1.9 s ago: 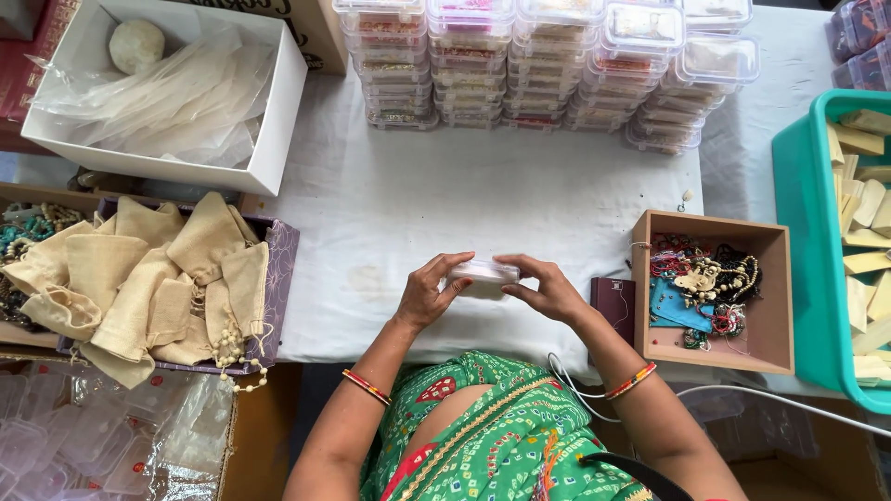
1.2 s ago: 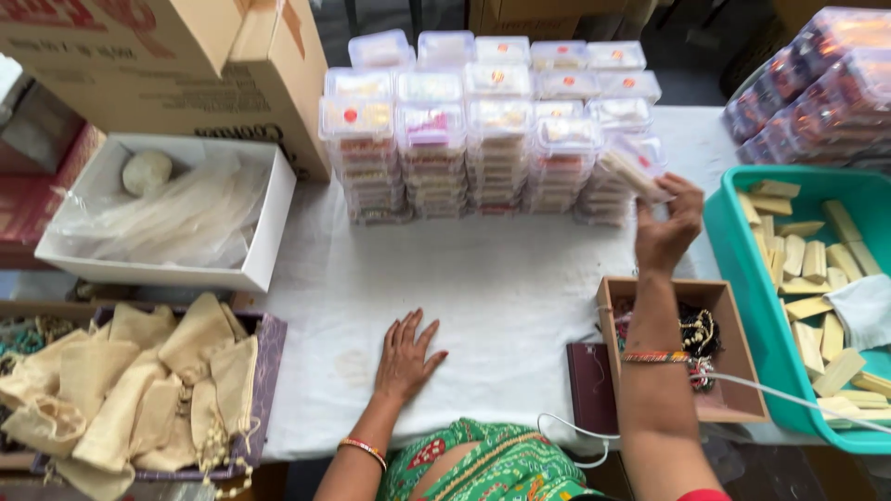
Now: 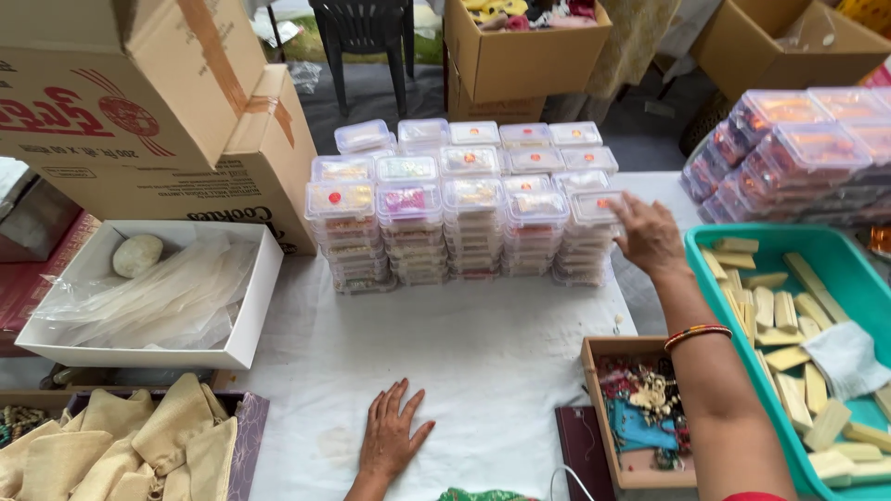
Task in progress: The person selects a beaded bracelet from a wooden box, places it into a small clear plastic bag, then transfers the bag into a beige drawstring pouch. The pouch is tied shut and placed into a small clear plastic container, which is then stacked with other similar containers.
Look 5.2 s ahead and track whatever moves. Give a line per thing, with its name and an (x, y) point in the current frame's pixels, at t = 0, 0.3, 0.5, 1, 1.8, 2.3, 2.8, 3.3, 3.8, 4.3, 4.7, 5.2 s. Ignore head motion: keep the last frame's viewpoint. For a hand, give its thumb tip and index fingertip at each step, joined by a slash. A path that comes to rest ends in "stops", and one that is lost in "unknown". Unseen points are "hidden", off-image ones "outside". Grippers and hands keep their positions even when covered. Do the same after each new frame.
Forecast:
wooden jewelry box: (647, 415) (647, 415) (647, 415) (647, 415) (653, 390) (656, 397) stops
olive green bead bracelet: hidden hidden hidden hidden hidden hidden hidden hidden hidden (648, 371) (662, 343) (624, 351)
cream pendant ornament: (649, 401) (649, 401) (649, 401) (649, 401) (649, 401) (649, 401) (643, 375) (619, 399) hidden hidden hidden hidden
black bead necklace bunch: (665, 372) (665, 372) (665, 372) (665, 372) (665, 372) (665, 372) (665, 372) (661, 366) (617, 391) stops
right hand: (623, 234)/(611, 205) (646, 305)/(667, 272) (646, 379)/(655, 346) (662, 370)/(675, 345) (574, 364)/(565, 367) (663, 354)/(663, 347) (669, 371)/(670, 357) (666, 367)/(682, 352) (648, 388)/(650, 374) (652, 384)/(659, 367) (666, 358)/(674, 337) (692, 397)/(693, 383)

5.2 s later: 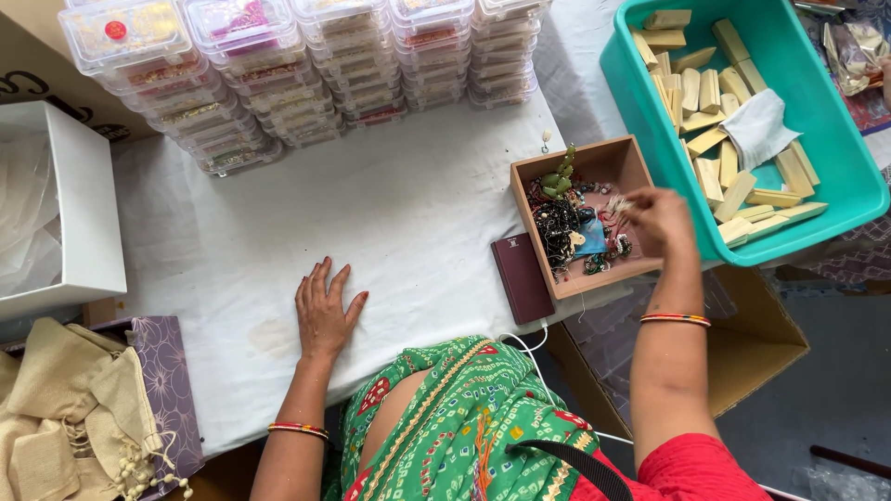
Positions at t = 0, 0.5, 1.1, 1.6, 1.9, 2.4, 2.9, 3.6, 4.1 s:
red, white and green beaded strand: (617, 216) (624, 243) (611, 152) (386, 262) (371, 259) (368, 231) (367, 232) (365, 238) (338, 245)
left hand: (367, 295)/(346, 267) (365, 296)/(349, 267) (407, 275)/(395, 237) (380, 239)/(382, 235) (343, 262)/(331, 258) (306, 244)/(288, 230) (335, 273)/(326, 244) (333, 256)/(320, 251) (374, 241)/(379, 238)
right hand: (623, 217)/(624, 203) (613, 249)/(643, 238) (650, 106)/(658, 102) (373, 232)/(382, 216) (416, 248)/(396, 219) (418, 206)/(426, 179) (417, 241)/(408, 219) (414, 226)/(412, 220) (382, 240)/(379, 238)

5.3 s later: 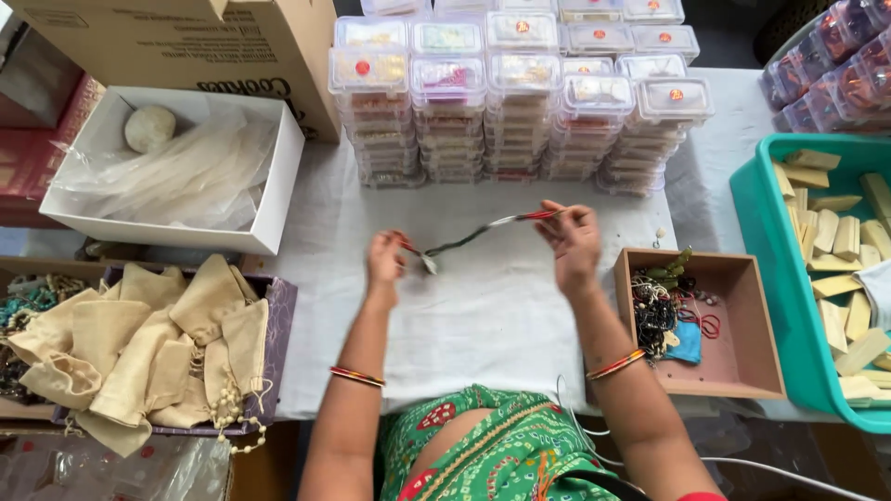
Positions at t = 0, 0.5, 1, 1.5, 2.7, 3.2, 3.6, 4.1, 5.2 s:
red, white and green beaded strand: (473, 237) (465, 242) (452, 249) (451, 238) (448, 232) (453, 242) (464, 248) (450, 246) (427, 257)
left hand: (398, 235)/(402, 234) (344, 241)/(348, 239) (379, 263)/(359, 234) (373, 256)/(346, 227) (361, 247)/(348, 223) (363, 251)/(357, 239) (386, 243)/(398, 240) (402, 276)/(411, 283) (417, 250)/(435, 262)
right hand: (567, 210)/(565, 209) (595, 233)/(593, 231) (495, 273)/(502, 237) (566, 232)/(559, 229) (550, 242)/(546, 223) (515, 243)/(506, 218) (405, 267)/(404, 230) (425, 244)/(427, 238) (433, 249)/(435, 240)

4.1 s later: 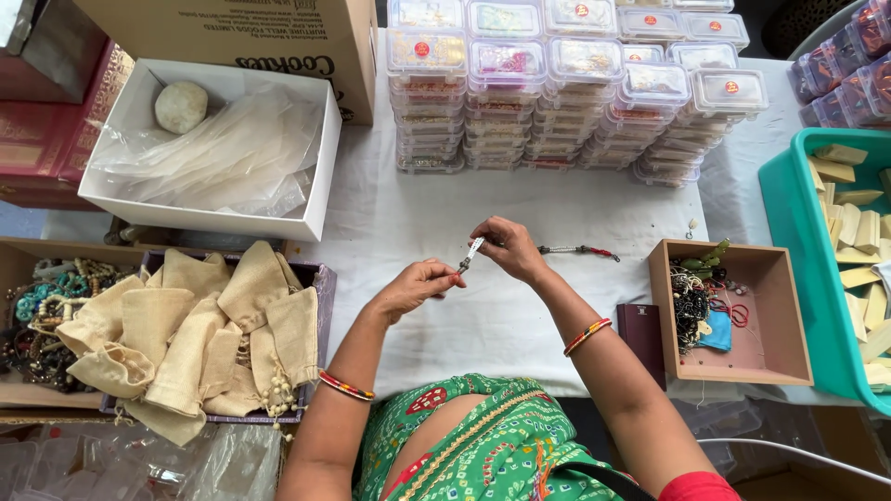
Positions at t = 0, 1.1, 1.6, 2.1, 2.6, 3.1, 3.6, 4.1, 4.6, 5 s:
red, white and green beaded strand: (501, 248) (478, 258) (453, 233) (477, 251) (475, 249) (456, 231) (471, 249) (476, 255) (479, 264) (481, 264)
left hand: (455, 278)/(461, 285) (469, 251)/(486, 264) (456, 232)/(453, 221) (470, 253)/(474, 256) (462, 235)/(482, 251) (454, 229)/(463, 221) (466, 240)/(475, 252) (466, 245)/(475, 261) (474, 239)/(479, 266) (482, 279)/(473, 274)
right hand: (475, 246)/(475, 239) (486, 251)/(486, 241) (463, 282)/(460, 279) (483, 259)/(481, 244) (492, 236)/(481, 253) (471, 263)/(473, 255) (481, 261)/(475, 262) (477, 268)/(479, 263) (484, 258)/(485, 252) (490, 253)/(489, 249)

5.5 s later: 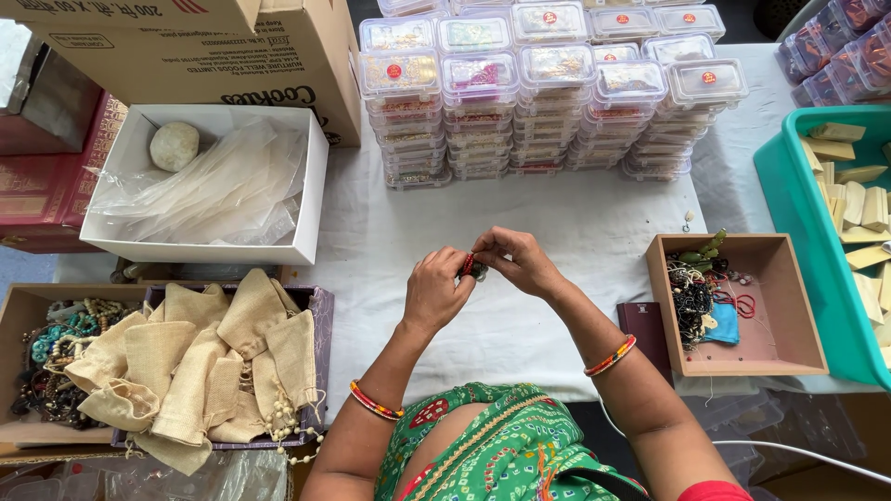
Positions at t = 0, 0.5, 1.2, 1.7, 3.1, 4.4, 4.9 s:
red, white and green beaded strand: (473, 267) (470, 268) (464, 260) (463, 256) (470, 268) (490, 273) (491, 272)
left hand: (467, 274)/(466, 269) (472, 275)/(468, 242) (460, 257)/(459, 240) (458, 252)/(453, 242) (459, 257)/(452, 252) (216, 154)/(212, 143) (418, 228)/(432, 216)
right hand: (479, 256)/(478, 251) (482, 256)/(478, 253) (474, 261)/(474, 251) (477, 248)/(465, 257) (484, 240)/(461, 253) (498, 255)/(485, 257) (502, 254)/(488, 256)

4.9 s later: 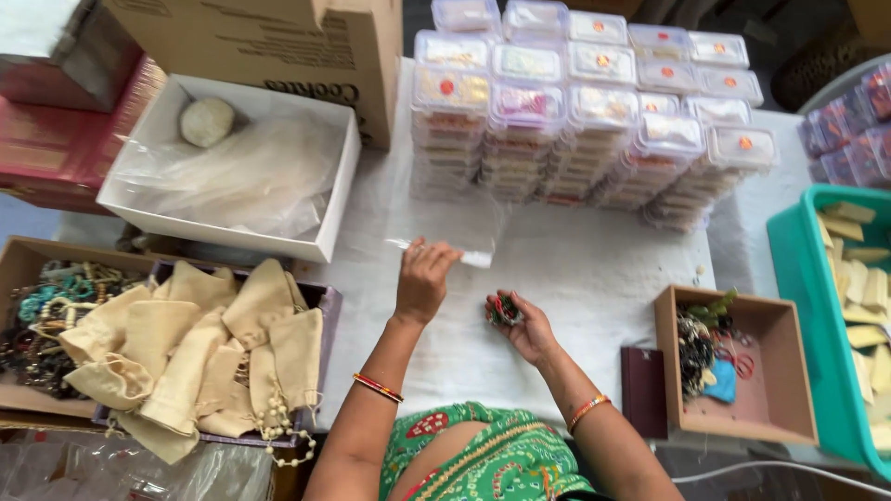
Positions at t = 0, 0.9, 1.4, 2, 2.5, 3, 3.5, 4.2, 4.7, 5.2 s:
red, white and green beaded strand: (503, 309) (520, 321) (495, 324) (503, 309) (504, 284) (466, 267) (462, 287) (491, 288) stops
small clear plastic bag: (452, 223) (480, 226) (486, 261) (485, 283) (505, 265) (477, 273) (464, 312) (488, 274) (474, 262) (505, 246)
left hand: (440, 258)/(456, 248) (461, 253)/(464, 249) (478, 298)/(472, 293) (468, 277)/(468, 271) (472, 295)/(495, 268) (452, 282)/(470, 246) (446, 290)/(477, 272) (455, 284)/(481, 252) (490, 293)/(497, 280) (491, 282)/(497, 266)
right hand: (517, 293)/(502, 292) (530, 302)/(515, 303) (498, 306)/(482, 307) (510, 291)/(490, 287) (531, 267)/(501, 264) (479, 328)/(515, 263) (486, 293)/(490, 285) (493, 303)/(497, 295) (503, 282)/(508, 273) (535, 274)/(537, 262)

